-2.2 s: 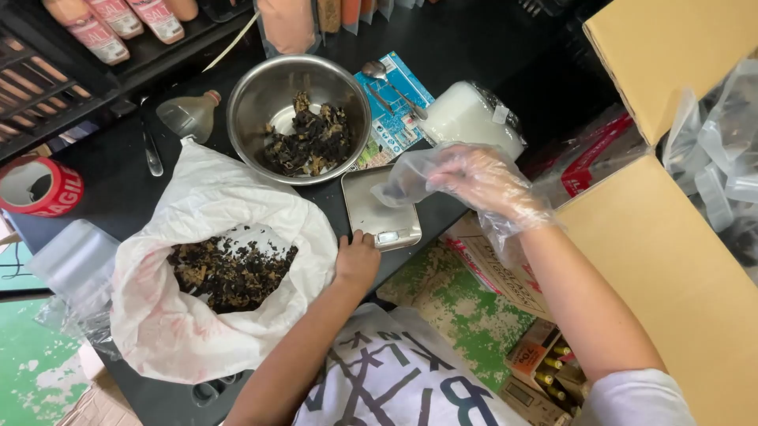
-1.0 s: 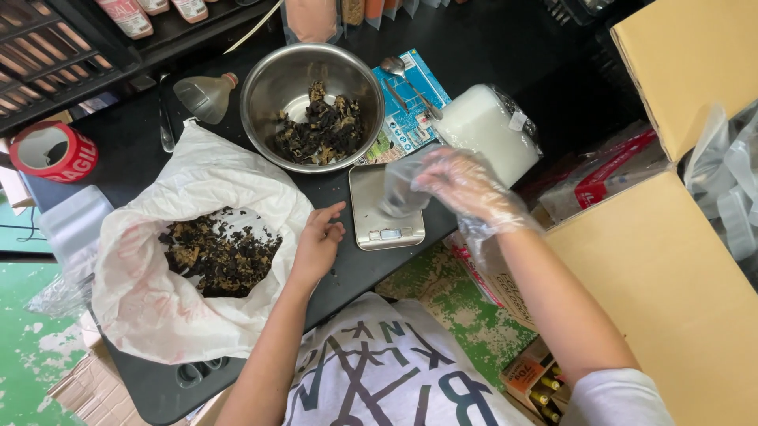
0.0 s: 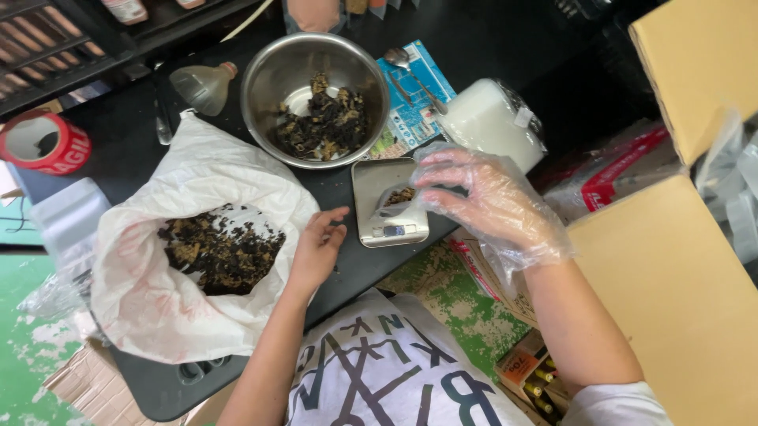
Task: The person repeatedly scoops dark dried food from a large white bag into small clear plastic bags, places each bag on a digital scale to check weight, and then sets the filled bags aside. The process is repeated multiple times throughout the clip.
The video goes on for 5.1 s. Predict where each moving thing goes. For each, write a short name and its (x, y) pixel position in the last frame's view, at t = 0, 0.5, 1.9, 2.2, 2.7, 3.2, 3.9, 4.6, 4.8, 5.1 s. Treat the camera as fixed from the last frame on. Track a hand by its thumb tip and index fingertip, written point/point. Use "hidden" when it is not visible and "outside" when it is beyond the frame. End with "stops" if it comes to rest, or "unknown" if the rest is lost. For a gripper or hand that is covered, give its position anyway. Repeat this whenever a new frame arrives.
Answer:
large white sack of dried food: (207, 246) (171, 264) (161, 269) (157, 269) (173, 272) (215, 249) (208, 251) (213, 251) (211, 252) (208, 256)
left hand: (340, 228)/(347, 210) (319, 327)/(316, 339) (305, 339)/(294, 357) (281, 326)/(285, 331) (168, 315)/(186, 329) (234, 274)/(229, 266) (248, 279)/(242, 257) (250, 281)/(250, 288) (241, 286)/(240, 280) (239, 290)/(240, 283)
right hand: (417, 197)/(411, 186) (236, 262)/(215, 251) (409, 198)/(406, 185) (369, 200)/(366, 189) (261, 274)/(259, 268) (248, 287)/(242, 276) (349, 218)/(346, 204) (268, 249)/(273, 233) (261, 292)/(225, 262) (255, 288)/(239, 271)

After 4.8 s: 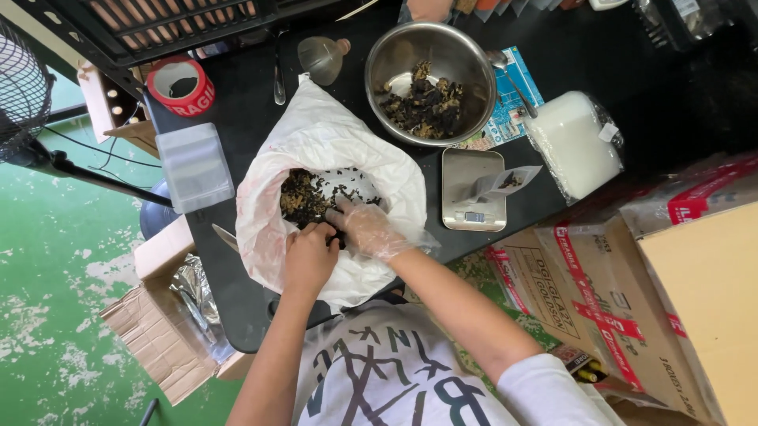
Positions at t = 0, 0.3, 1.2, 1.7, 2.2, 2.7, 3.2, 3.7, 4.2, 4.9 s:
left hand: (334, 239)/(332, 234) (333, 242)/(332, 236) (347, 233)/(337, 206) (348, 232)/(343, 210) (341, 233)/(338, 212) (336, 240)/(338, 230) (323, 248)/(328, 232) (317, 252)/(322, 234) (309, 253)/(303, 229) (332, 229)/(328, 203)
right hand: (352, 248)/(325, 214) (345, 243)/(332, 226) (378, 209)/(376, 193) (522, 184)/(528, 173) (528, 178)/(530, 176) (339, 239)/(340, 232) (349, 214)/(344, 202) (345, 220)/(335, 200) (336, 214)/(331, 201) (359, 195)/(351, 190)

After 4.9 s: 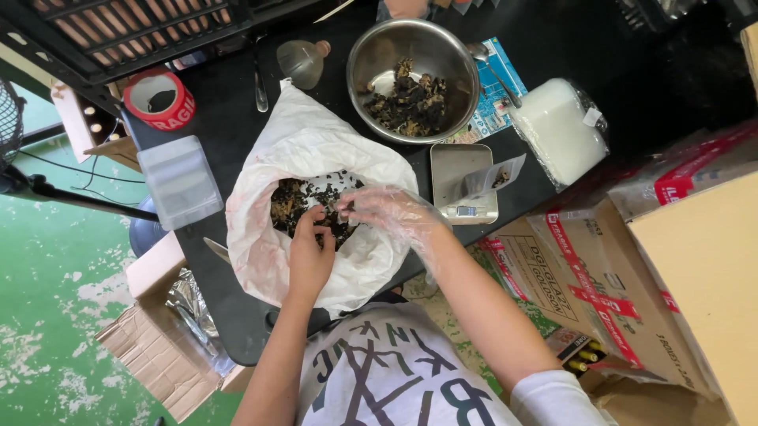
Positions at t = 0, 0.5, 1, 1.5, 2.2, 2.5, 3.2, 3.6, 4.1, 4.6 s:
small clear zip pouch: (490, 179) (490, 179) (490, 179) (490, 179) (490, 179) (490, 179) (485, 192) (450, 288) (436, 308) (433, 322)
left hand: (324, 234)/(319, 208) (364, 220)/(362, 211) (336, 228)/(339, 222) (372, 227)/(375, 222) (386, 233)/(383, 233) (323, 220)/(324, 220) (408, 220)/(403, 196) (463, 296)/(462, 276) (444, 311)/(442, 298) (450, 335)/(447, 311)
right hand: (348, 198)/(340, 194) (375, 203)/(363, 192) (516, 178)/(513, 159) (500, 192)/(495, 163) (388, 221)/(383, 202) (355, 225)/(350, 212) (485, 200)/(490, 194) (463, 222)/(454, 231) (448, 279)/(452, 287) (452, 294)/(467, 304)

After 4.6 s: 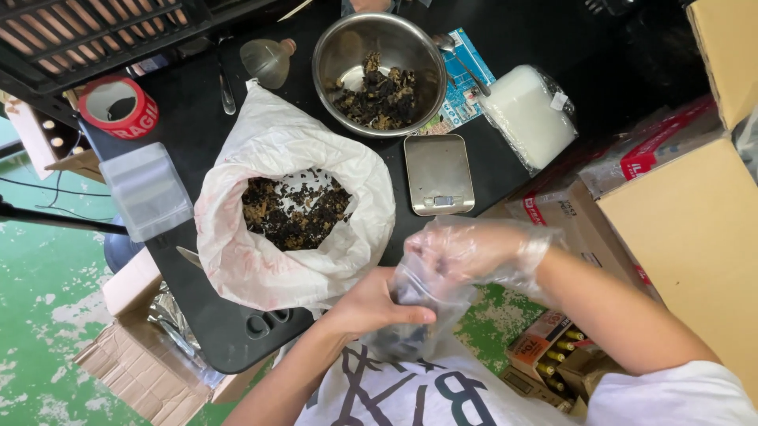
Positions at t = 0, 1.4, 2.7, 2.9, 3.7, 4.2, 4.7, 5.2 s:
small clear zip pouch: (415, 310) (412, 317) (426, 296) (433, 283) (513, 135) stops
small clear zip pouch: hidden hidden hidden hidden hidden hidden (170, 179) (220, 151)
left hand: (433, 323)/(429, 299) (436, 300)/(430, 296) (443, 269)/(439, 286) (443, 258)/(438, 271) (444, 192)/(448, 180) (261, 175)/(270, 184) (189, 221)/(191, 215) (271, 201)/(268, 202)
right hand: (430, 281)/(446, 289) (434, 294)/(429, 299) (434, 264)/(441, 271) (462, 255)/(463, 261) (531, 150)/(530, 150) (351, 179)/(347, 158) (251, 228)/(247, 209) (242, 204)/(237, 184)

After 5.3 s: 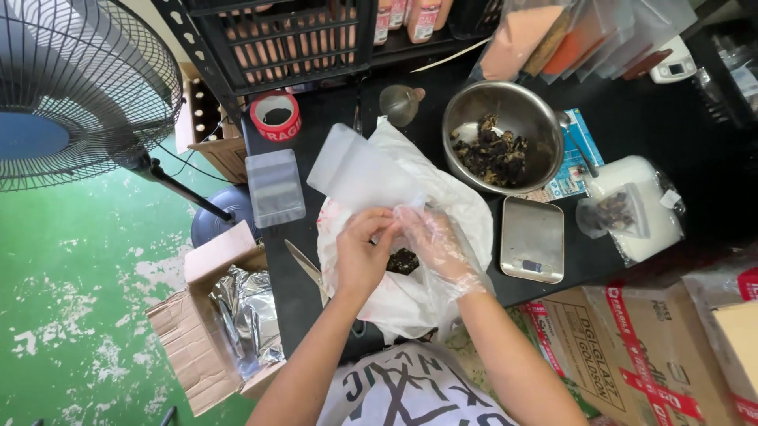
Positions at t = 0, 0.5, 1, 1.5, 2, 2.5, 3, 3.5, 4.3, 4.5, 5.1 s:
small clear zip pouch: (361, 174) (418, 177) (448, 173) (483, 198) (481, 200) (512, 200) (480, 203) (505, 149) (529, 221) (533, 209) (513, 206)
left hand: (399, 227)/(397, 226) (433, 224)/(437, 229) (443, 195)/(438, 197) (430, 197)/(422, 192) (431, 186)/(426, 189) (450, 176)/(455, 186) (490, 213)/(492, 181) (532, 162)/(479, 114) (525, 196)/(539, 157) (534, 200)/(531, 140) (514, 176)/(500, 140)
right hand: (385, 207)/(386, 220) (427, 225)/(422, 224) (453, 220)/(457, 214) (521, 219)/(515, 197) (502, 228)/(504, 216) (550, 208)/(545, 198) (537, 164)/(524, 165) (486, 123)/(485, 113) (575, 148)/(562, 152) (528, 109)/(521, 106) (520, 126)/(513, 112)

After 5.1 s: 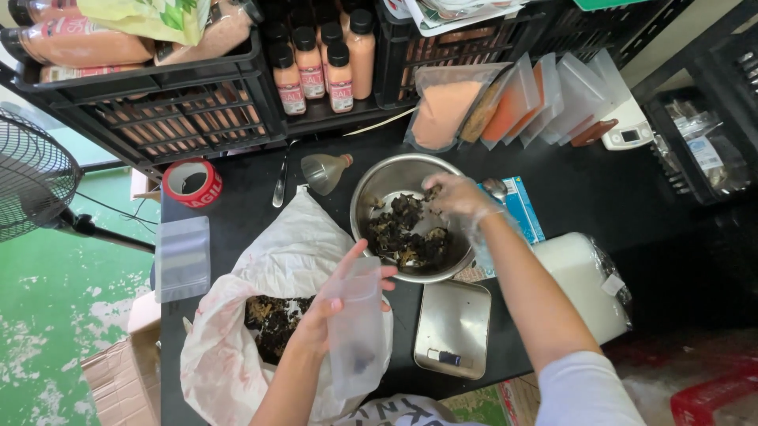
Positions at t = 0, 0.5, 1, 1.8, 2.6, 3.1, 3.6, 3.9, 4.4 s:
small clear zip pouch: (356, 328) (384, 356) (388, 400) (382, 403) (381, 390) (327, 315) (330, 318) (341, 310) (371, 337)
left hand: (342, 302)/(367, 241) (371, 305)/(425, 295) (376, 347)/(439, 333) (380, 355)/(429, 343) (394, 360)/(422, 325) (352, 341)/(305, 265) (311, 309)/(317, 247) (325, 298)/(327, 244) (350, 304)/(384, 263)
right hand: (430, 206)/(424, 190) (397, 302)/(386, 265) (412, 360)/(386, 367) (413, 354)/(397, 368) (401, 357)/(396, 356) (392, 265)/(374, 226) (428, 208)/(419, 194) (391, 239)/(377, 234) (378, 255)/(375, 236)

